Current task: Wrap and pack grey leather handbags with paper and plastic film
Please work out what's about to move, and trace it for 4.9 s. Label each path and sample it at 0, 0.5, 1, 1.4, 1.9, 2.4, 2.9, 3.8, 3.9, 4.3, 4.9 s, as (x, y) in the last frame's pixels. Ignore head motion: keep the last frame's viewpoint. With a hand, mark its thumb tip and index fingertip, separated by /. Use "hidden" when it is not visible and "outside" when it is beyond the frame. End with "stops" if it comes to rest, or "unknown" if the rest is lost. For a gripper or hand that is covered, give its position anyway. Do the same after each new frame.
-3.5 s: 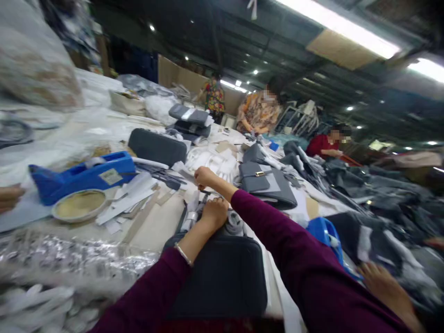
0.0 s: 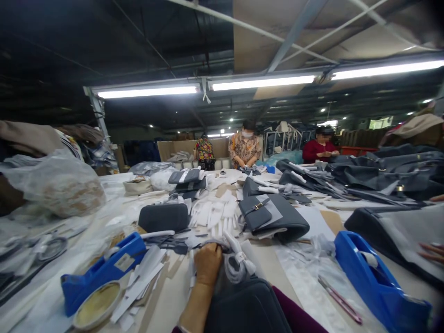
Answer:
grey leather handbag with wrapped straps: (243, 305) (242, 323) outside outside outside outside outside stops
translucent white paper strip: hidden hidden hidden outside outside (217, 251) (224, 313) (226, 314) outside outside outside
left hand: (218, 245)/(217, 251) (215, 247)/(216, 253) (202, 239)/(203, 241) (202, 236)/(204, 237) (209, 238)/(211, 243) (211, 238)/(218, 247) (226, 245)/(226, 254) outside outside outside outside

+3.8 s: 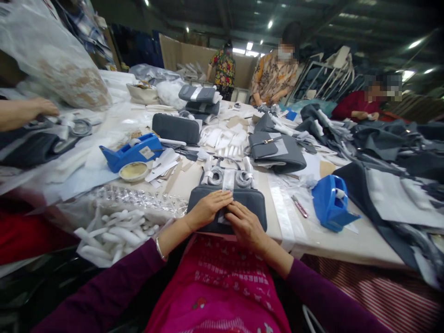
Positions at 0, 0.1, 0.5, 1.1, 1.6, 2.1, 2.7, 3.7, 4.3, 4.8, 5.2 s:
translucent white paper strip: (227, 190) (227, 200) (227, 205) (222, 263) (223, 258) (225, 220) (224, 210) (228, 212) (230, 209) stops
left hand: (222, 206)/(236, 201) (222, 208)/(236, 203) (224, 213)/(236, 206) (224, 215)/(234, 205) (226, 216)/(235, 204) (223, 216)/(233, 204) (219, 210)/(225, 195) (232, 201)/(233, 189) stops
right hand: (232, 225)/(225, 224) (241, 236)/(232, 233) (235, 251)/(238, 241) (222, 269)/(222, 275) (222, 281)/(225, 260) (223, 222)/(216, 225) (227, 179)/(228, 184) (229, 177)/(231, 178) (321, 175)/(314, 171) (357, 197)/(357, 200) (364, 212)/(361, 211)

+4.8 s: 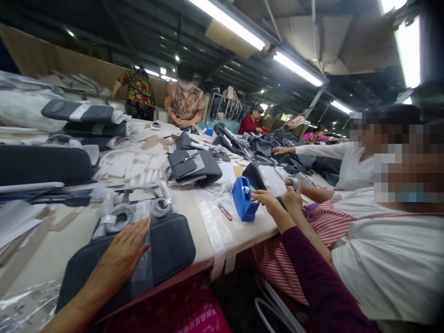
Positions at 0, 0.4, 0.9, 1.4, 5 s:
translucent white paper strip: (142, 254) (142, 255) (145, 259) (143, 264) hidden
left hand: (147, 245)/(151, 227) (147, 245)/(150, 229) (144, 247)/(150, 232) (142, 247)/(146, 231) outside
right hand: (252, 193)/(254, 195) (257, 204)/(257, 203) (238, 217)/(238, 223) (136, 214)/(139, 217) unknown

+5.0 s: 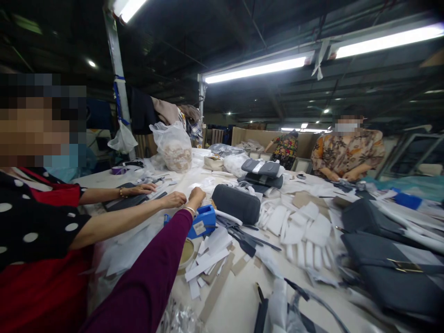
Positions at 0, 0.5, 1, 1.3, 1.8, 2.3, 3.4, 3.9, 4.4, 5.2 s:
brown hang tag with string and clear sleeve: (197, 190) (200, 160) (262, 195) hidden hidden hidden hidden hidden hidden hidden
left hand: (209, 186)/(206, 186) (201, 160)/(201, 159) (260, 147)/(247, 150) unknown

